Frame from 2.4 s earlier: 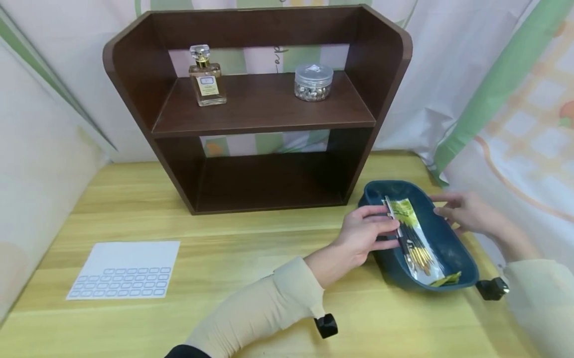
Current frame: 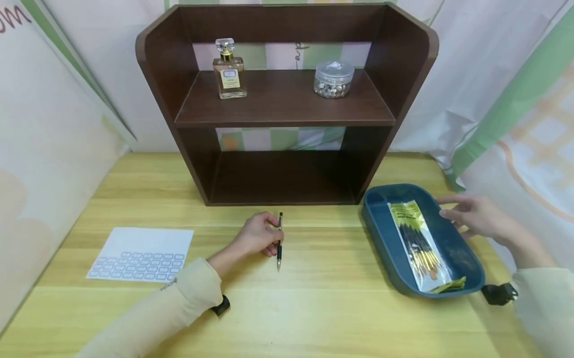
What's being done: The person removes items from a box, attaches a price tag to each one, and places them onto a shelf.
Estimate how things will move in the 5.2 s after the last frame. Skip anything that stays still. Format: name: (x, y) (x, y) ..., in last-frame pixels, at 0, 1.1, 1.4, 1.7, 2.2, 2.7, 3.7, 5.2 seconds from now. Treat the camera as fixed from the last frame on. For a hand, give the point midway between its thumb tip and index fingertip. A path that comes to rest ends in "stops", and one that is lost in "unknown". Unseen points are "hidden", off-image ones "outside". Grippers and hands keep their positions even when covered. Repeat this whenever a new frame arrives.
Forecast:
black pen: (280, 241) (275, 217) stops
white sheet of price labels: (143, 254) (143, 254) (143, 254) (143, 254) (145, 253) (144, 251) (171, 245) (175, 242)
left hand: (294, 231) (277, 231) (219, 223) (158, 228) (125, 251) (130, 246) (162, 224) (171, 231)
right hand: (450, 206) (420, 185) (372, 186) (311, 194) (240, 211) (208, 214) (167, 219) (178, 218)

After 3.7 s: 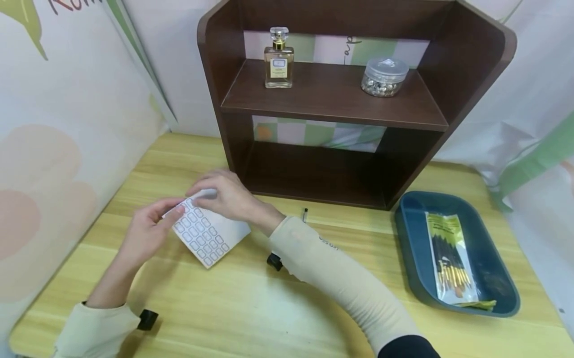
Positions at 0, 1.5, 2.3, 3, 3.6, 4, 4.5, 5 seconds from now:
white sheet of price labels: (209, 225) (214, 223) (214, 221) (212, 223) (209, 220) (188, 217) (193, 235) (196, 236)
small white price label: (197, 204) (200, 203) (200, 203) (204, 201) (203, 201) (226, 210) (259, 218) (286, 221)
left hand: (197, 204) (205, 212) (206, 211) (205, 211) (201, 209) (178, 206) (176, 218) (195, 235)
right hand: (202, 199) (212, 200) (212, 201) (219, 199) (218, 202) (242, 210) (273, 216) (301, 220)

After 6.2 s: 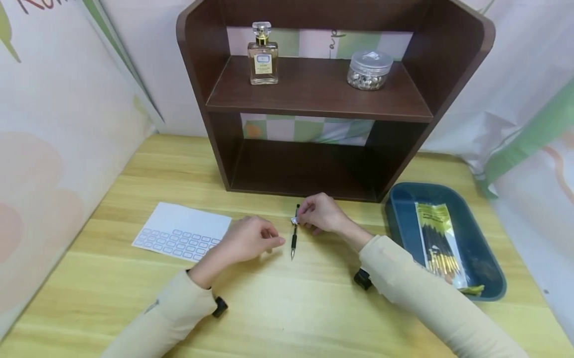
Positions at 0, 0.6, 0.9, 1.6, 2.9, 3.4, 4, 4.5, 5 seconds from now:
black pen: (295, 232) (293, 232) (293, 230) (294, 221) (280, 209) (275, 205) (267, 195) (269, 186) (274, 170)
small white price label: (294, 221) (293, 221) (295, 219) (293, 205) (279, 198) (273, 194) (266, 184) (268, 174) (273, 157)
left hand: (293, 242) (303, 242) (302, 239) (307, 227) (294, 218) (288, 213) (280, 202) (282, 191) (285, 174)
right hand: (309, 219) (307, 216) (308, 214) (307, 198) (413, 104) (529, 19) (500, 18) (493, 18) (501, 18)

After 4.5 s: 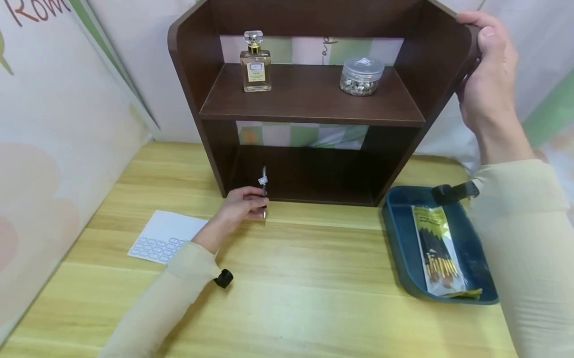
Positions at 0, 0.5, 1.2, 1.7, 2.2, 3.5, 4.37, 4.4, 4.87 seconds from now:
black pen: (265, 193) (269, 176) (262, 167) stops
small white price label: (263, 180) (268, 163) (263, 158) stops
left hand: (278, 197) (281, 179) (275, 172) (275, 171) (274, 171) (329, 200) (445, 237) (448, 238) (457, 227)
right hand: (481, 24) (488, 24) (490, 27) (490, 25) (487, 27) (470, 149) (462, 216) (462, 216) (467, 203)

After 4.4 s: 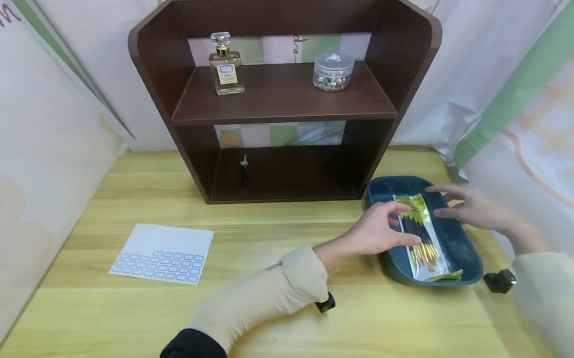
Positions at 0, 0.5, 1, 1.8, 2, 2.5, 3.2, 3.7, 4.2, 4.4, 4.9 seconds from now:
pack of paintbrushes: (422, 238) (422, 238) (420, 237) (423, 238) (425, 238) (428, 237) (428, 232) (432, 227) (401, 225) (394, 223) (369, 229)
left hand: (428, 223) (436, 212) (438, 212) (432, 213) (433, 217) (431, 221) (433, 216) (434, 206) (409, 197) (402, 197) (376, 205)
right hand: (440, 201) (444, 188) stops

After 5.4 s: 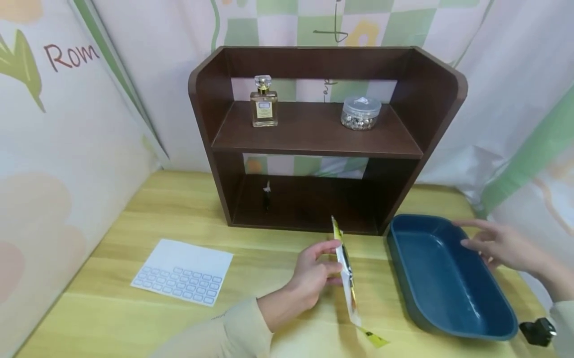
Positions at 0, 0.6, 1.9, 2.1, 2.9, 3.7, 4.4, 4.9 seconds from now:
pack of paintbrushes: (347, 274) (325, 279) (305, 287) (301, 286) (291, 301) stops
left hand: (355, 256) (331, 264) (307, 273) (304, 273) (223, 256) (181, 267) (180, 264) (177, 250)
right hand: (467, 232) (468, 232) (467, 232) (467, 231) (431, 206) (292, 244) (227, 251) (207, 240)

